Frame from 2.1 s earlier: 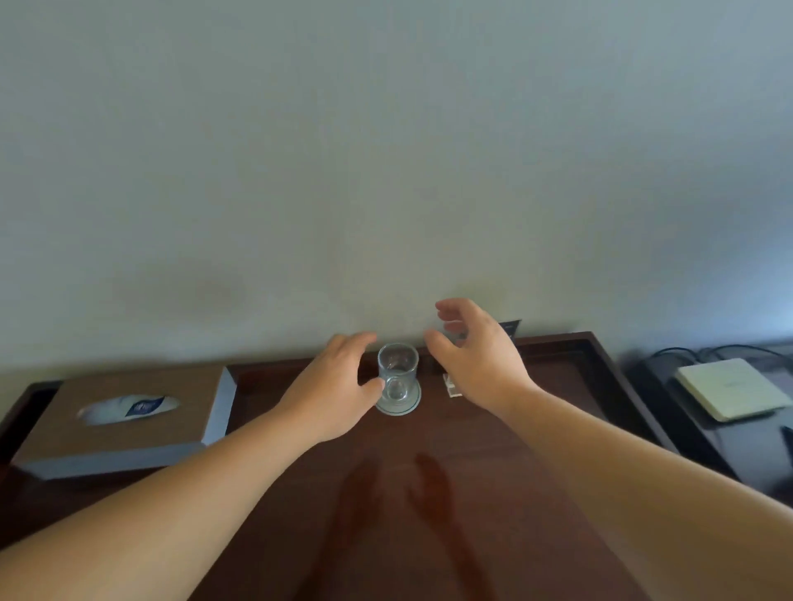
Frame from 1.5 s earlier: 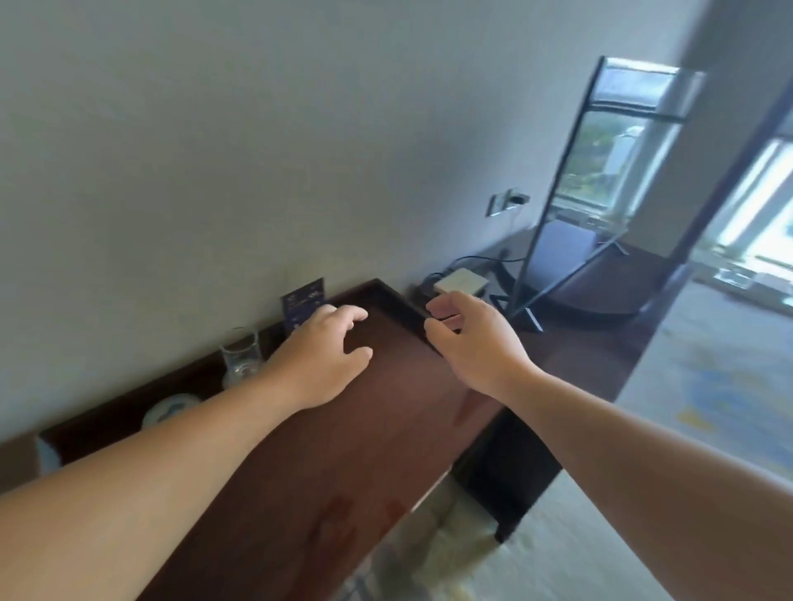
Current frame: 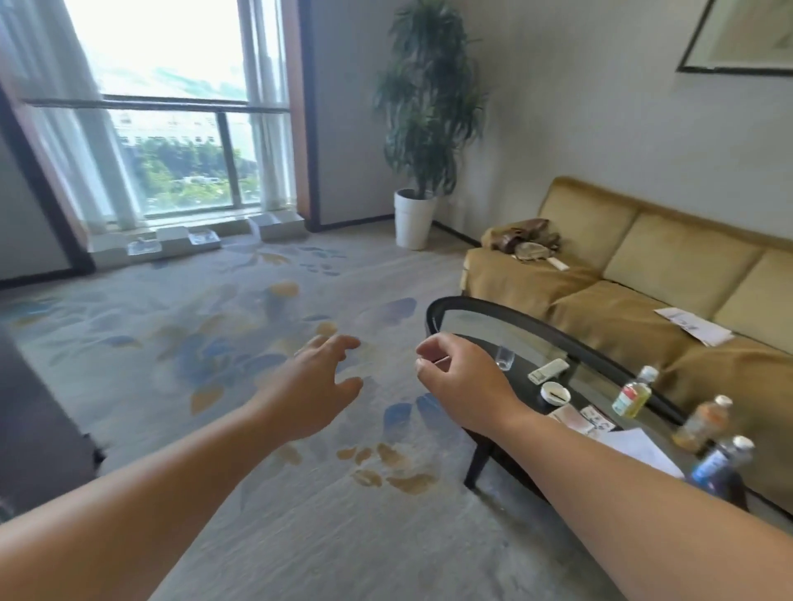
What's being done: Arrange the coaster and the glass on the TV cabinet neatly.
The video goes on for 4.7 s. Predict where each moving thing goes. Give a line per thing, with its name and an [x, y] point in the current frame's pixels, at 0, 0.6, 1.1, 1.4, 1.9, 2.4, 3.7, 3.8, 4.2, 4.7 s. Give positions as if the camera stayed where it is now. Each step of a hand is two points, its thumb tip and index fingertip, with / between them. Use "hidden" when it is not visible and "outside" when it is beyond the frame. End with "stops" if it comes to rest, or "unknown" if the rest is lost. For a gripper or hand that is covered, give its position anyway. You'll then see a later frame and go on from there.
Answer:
clear drinking glass: [504, 358] [504, 358] [504, 358] [504, 358] [504, 358] [504, 358] [513, 348] [521, 339] [552, 302] [602, 254]
left hand: [365, 371]/[361, 332] [459, 291]/[459, 271] [477, 272]/[479, 259] [485, 264]/[490, 255] [507, 287]/[512, 279] [510, 310]/[517, 303] [513, 348]/[519, 338] [522, 340]/[527, 330] [554, 303]/[558, 292] [599, 255]/[607, 243]
right hand: [416, 356]/[415, 348] [491, 287]/[490, 287] [502, 272]/[502, 273] [514, 267]/[514, 267] [534, 284]/[534, 284] [538, 303]/[538, 304] [536, 337]/[536, 338] [543, 329]/[543, 330] [576, 298]/[577, 297] [625, 254]/[627, 252]

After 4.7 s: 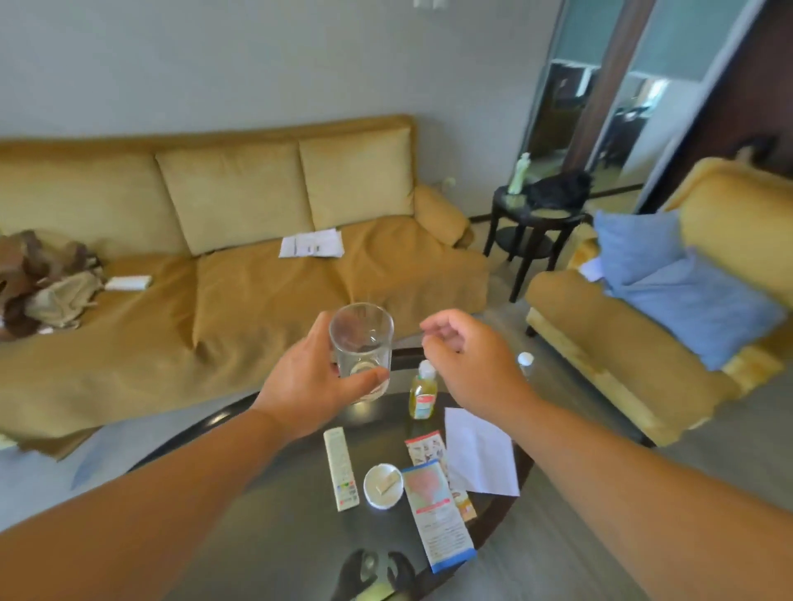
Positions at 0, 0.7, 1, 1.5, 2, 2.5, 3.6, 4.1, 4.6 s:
clear drinking glass: [362, 351] outside hidden hidden hidden hidden hidden hidden hidden
left hand: [385, 373]/[358, 331] outside unknown
right hand: [424, 337]/[416, 328] outside unknown

